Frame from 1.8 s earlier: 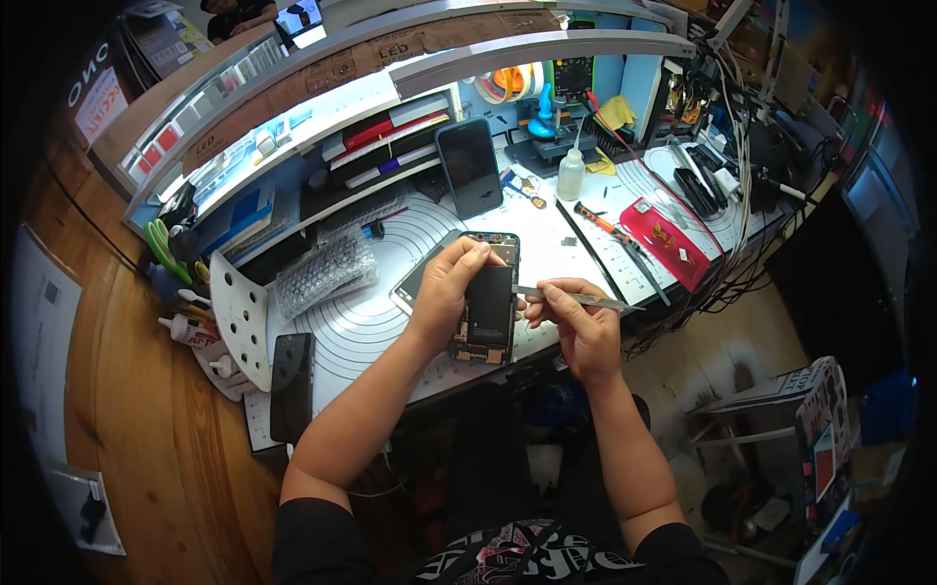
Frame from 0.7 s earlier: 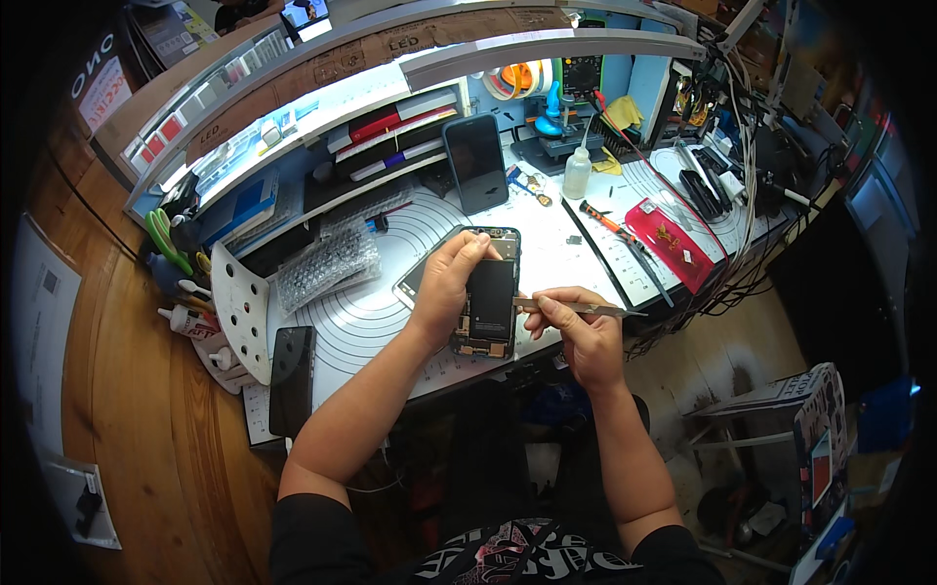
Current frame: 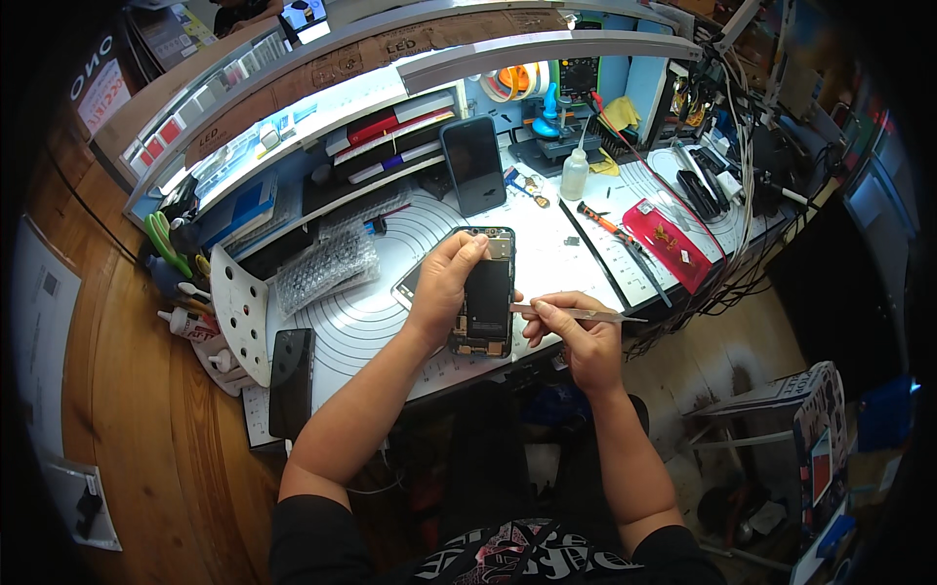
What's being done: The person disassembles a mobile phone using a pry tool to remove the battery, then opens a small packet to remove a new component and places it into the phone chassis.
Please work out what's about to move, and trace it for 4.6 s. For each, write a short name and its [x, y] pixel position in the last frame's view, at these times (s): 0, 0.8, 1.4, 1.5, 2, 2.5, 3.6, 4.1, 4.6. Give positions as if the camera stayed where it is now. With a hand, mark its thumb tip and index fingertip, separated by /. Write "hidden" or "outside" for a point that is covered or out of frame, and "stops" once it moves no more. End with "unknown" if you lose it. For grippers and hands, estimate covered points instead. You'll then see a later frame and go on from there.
open blue phone chassis: [483, 292] [481, 286] [490, 287] [489, 286] [488, 286] [488, 287] [488, 286] [503, 300] [520, 311]
black phone battery: [489, 298] [487, 293] [495, 302] [493, 299] [495, 296] [497, 298] [501, 307] [511, 334] [521, 346]
thin metal pry tool: [577, 313] [578, 265] [543, 285] [547, 285] [540, 292] [537, 298] [546, 312] [578, 373] [577, 395]
left hand: [479, 236]/[485, 262] [473, 231]/[484, 257] [492, 255]/[490, 228] [478, 242]/[481, 203] [455, 224]/[521, 241] [460, 222]/[524, 239] [461, 223]/[526, 240] [486, 281]/[536, 282] [501, 327]/[549, 286]
right hand: [546, 308]/[532, 303] [545, 258]/[531, 254] [508, 281]/[514, 260] [508, 284]/[517, 262] [517, 291]/[521, 270] [525, 298]/[526, 274] [533, 313]/[533, 292] [536, 341]/[540, 326] [540, 356]/[540, 343]

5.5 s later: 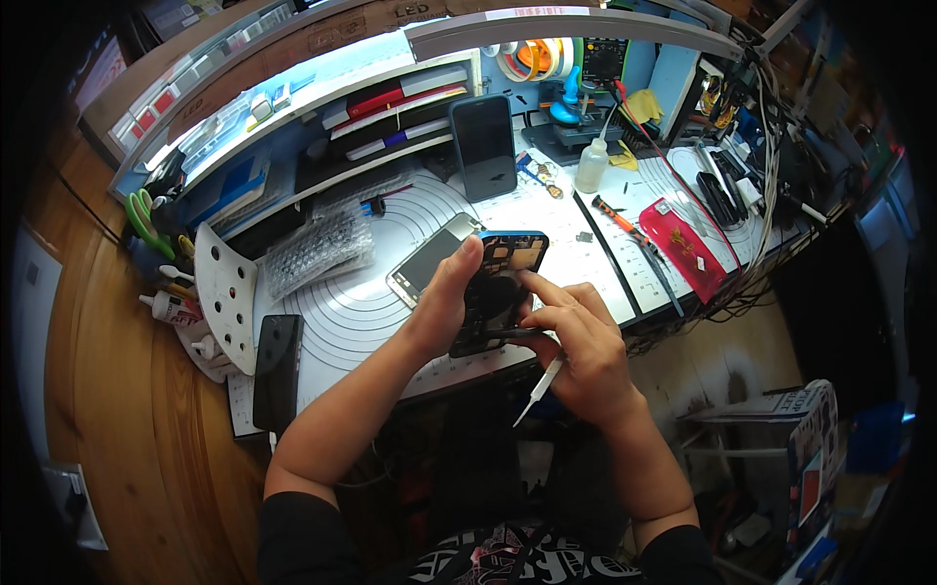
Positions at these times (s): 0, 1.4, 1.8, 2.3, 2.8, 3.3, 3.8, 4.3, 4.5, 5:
open blue phone chassis: [496, 290] [494, 291] [495, 290] [509, 306] [510, 305] [502, 297] [489, 291] stops
black phone battery: [508, 335] [511, 326] [510, 322] [517, 361] [517, 365] [515, 356] [500, 309] [505, 303] stops
thin metal pry tool: [546, 380] [562, 373] [570, 374] [589, 432] [589, 435] [589, 429] [567, 297] [582, 293] stops
left hand: [463, 234]/[527, 254] [475, 217]/[532, 252] [467, 217]/[530, 245] [477, 276]/[543, 287] [476, 274]/[542, 294] [462, 228]/[541, 260] [466, 221]/[529, 255] [464, 216]/[531, 251] stops
right hand: [526, 336]/[533, 317] [521, 338]/[531, 319] [526, 332]/[529, 309] [546, 376]/[546, 360] [546, 380]/[547, 366] [542, 362]/[546, 348] [515, 284]/[511, 288] [526, 272]/[517, 280] stops

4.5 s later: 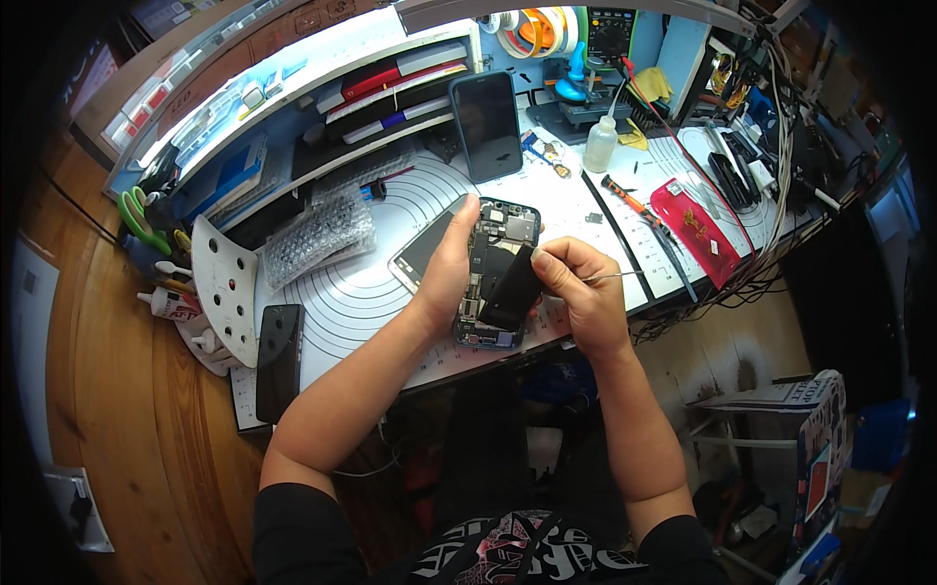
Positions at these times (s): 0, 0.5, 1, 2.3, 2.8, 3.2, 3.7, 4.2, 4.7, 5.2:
open blue phone chassis: [495, 273] [498, 275] [499, 276] [501, 275] [500, 276] [501, 280] [497, 275] [474, 253] [469, 248] [475, 254]
black phone battery: [512, 288] [516, 290] [517, 289] [523, 283] [526, 280] [731, 213] [656, 301] [630, 332] [657, 283] [648, 273]
thin metal pry tool: [594, 278] [597, 281] [600, 279] [610, 277] [614, 274] [798, 263] [730, 334] [675, 444] [704, 347] hidden
left hand: [466, 195]/[540, 228] [470, 197]/[542, 231] [475, 200]/[544, 238] [473, 197]/[547, 233] [472, 198]/[547, 232] [478, 202]/[548, 240] [466, 197]/[542, 230] [434, 181]/[513, 199] [426, 179]/[500, 192] [432, 185]/[504, 199]
right hand: [536, 256]/[526, 264] [540, 255]/[527, 263] [537, 254]/[526, 263] [552, 246]/[540, 257] [557, 242]/[545, 252] [775, 200]/[759, 197] [690, 296]/[686, 281] [651, 371]/[655, 367] [672, 305]/[679, 302] [687, 282]/[699, 286]

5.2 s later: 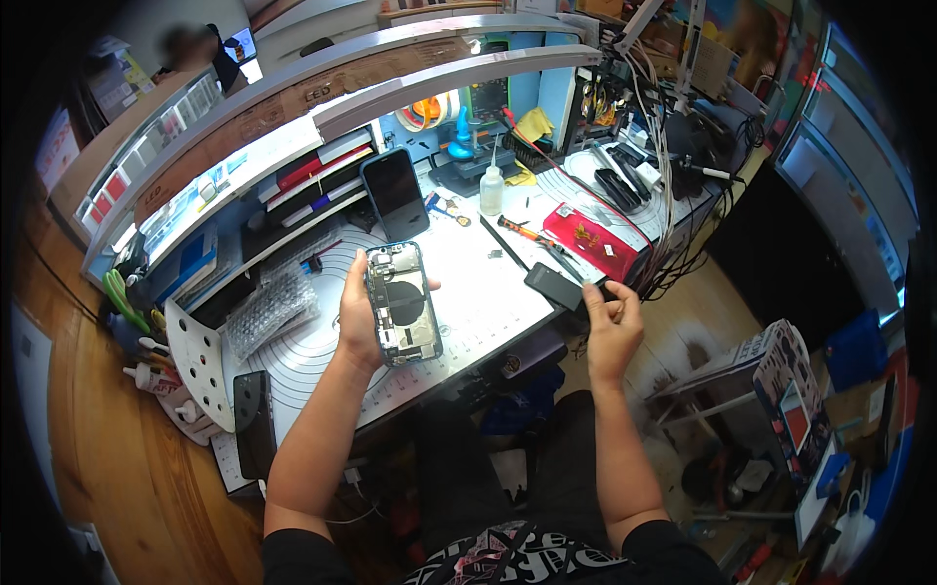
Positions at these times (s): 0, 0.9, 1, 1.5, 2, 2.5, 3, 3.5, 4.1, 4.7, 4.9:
open blue phone chassis: [403, 303] [417, 300] [419, 301] [485, 296] [458, 326] [456, 328] [440, 330] stops
detached phone screen: [363, 301] [363, 301] [363, 301] [363, 301] [363, 301] [386, 286] [370, 283] [374, 285] [363, 316] stops
blue rubber air blower: [124, 331] [124, 331] [124, 331] [124, 331] [124, 331] [124, 331] [124, 331] [124, 331] [124, 331] [120, 320] [89, 314]
left hand: [359, 252]/[418, 253] [363, 253]/[426, 246] [365, 252]/[428, 247] [320, 240]/[342, 223] [360, 253]/[356, 237] [400, 310]/[360, 255] [385, 298]/[337, 252] [386, 301]/[345, 257] [296, 255]/[268, 232] [125, 317]/[104, 311] [96, 305]/[75, 303]
right hand: [591, 285]/[604, 286] [480, 338]/[467, 317] [475, 343]/[461, 322] [528, 332]/[515, 315] [497, 356]/[486, 343] [494, 358]/[485, 346] [476, 361]/[471, 348] [486, 362]/[482, 353] [572, 402]/[573, 409] [568, 428]/[569, 421] [570, 428]/[569, 421]

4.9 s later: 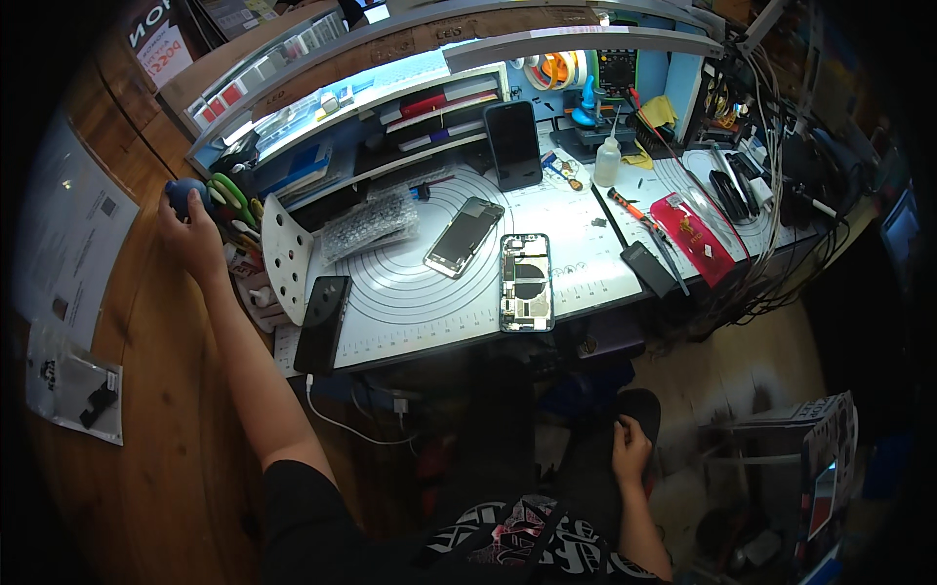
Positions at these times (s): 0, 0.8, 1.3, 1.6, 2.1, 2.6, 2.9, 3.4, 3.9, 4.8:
blue rubber air blower: [184, 197] [145, 250] [477, 236] [515, 232] [525, 232] [536, 250] [500, 186] [543, 227] [542, 230] [490, 220]
left hand: [193, 190]/[171, 186] [146, 255]/[126, 247] [464, 193]/[470, 210] [508, 185]/[507, 208] [519, 184]/[519, 213] [540, 197]/[533, 229] [496, 141]/[494, 173] [547, 180]/[539, 207] [546, 183]/[539, 210] [492, 168]/[483, 201]

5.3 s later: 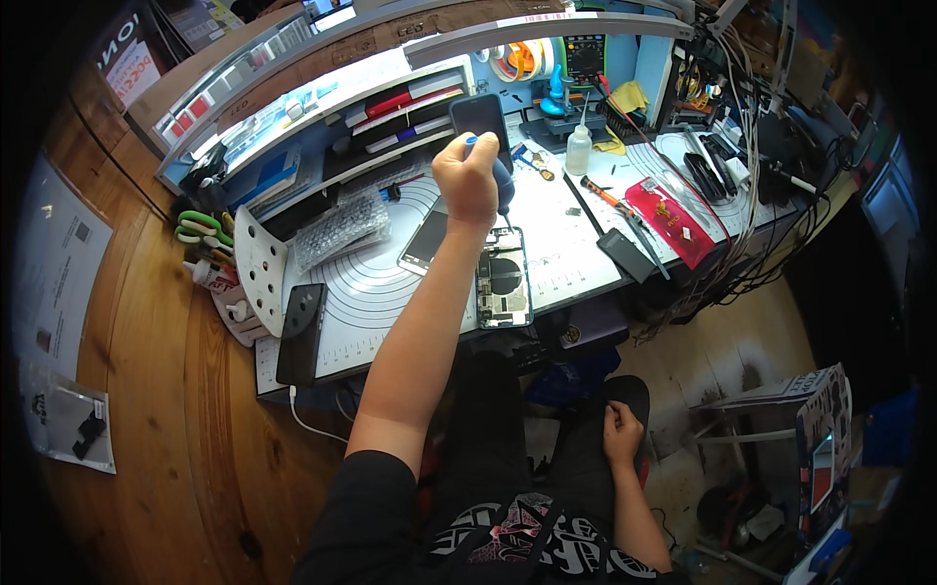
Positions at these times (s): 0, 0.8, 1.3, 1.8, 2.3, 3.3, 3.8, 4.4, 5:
blue rubber air blower: [496, 181] [212, 264] [132, 214] [175, 207] [183, 222] stops
red plastic packet: [669, 222] [669, 222] [669, 222] [669, 222] [669, 222] [691, 206] [762, 256] [732, 267] [708, 242]
left hand: [485, 135]/[488, 163] [185, 249]/[211, 235] [140, 187]/[123, 192] [175, 196]/[165, 195] [146, 216]/[128, 210] [704, 247]/[640, 183] [712, 282]/[731, 212] [706, 267]/[730, 256] [695, 280]/[700, 274]
right hand: [610, 408]/[611, 403] [612, 407]/[613, 402] [613, 407]/[614, 402] [610, 409]/[611, 404] [605, 409]/[607, 404] [706, 262]/[699, 272] [761, 291]/[781, 260] [732, 295]/[720, 275] [697, 296]/[683, 276]

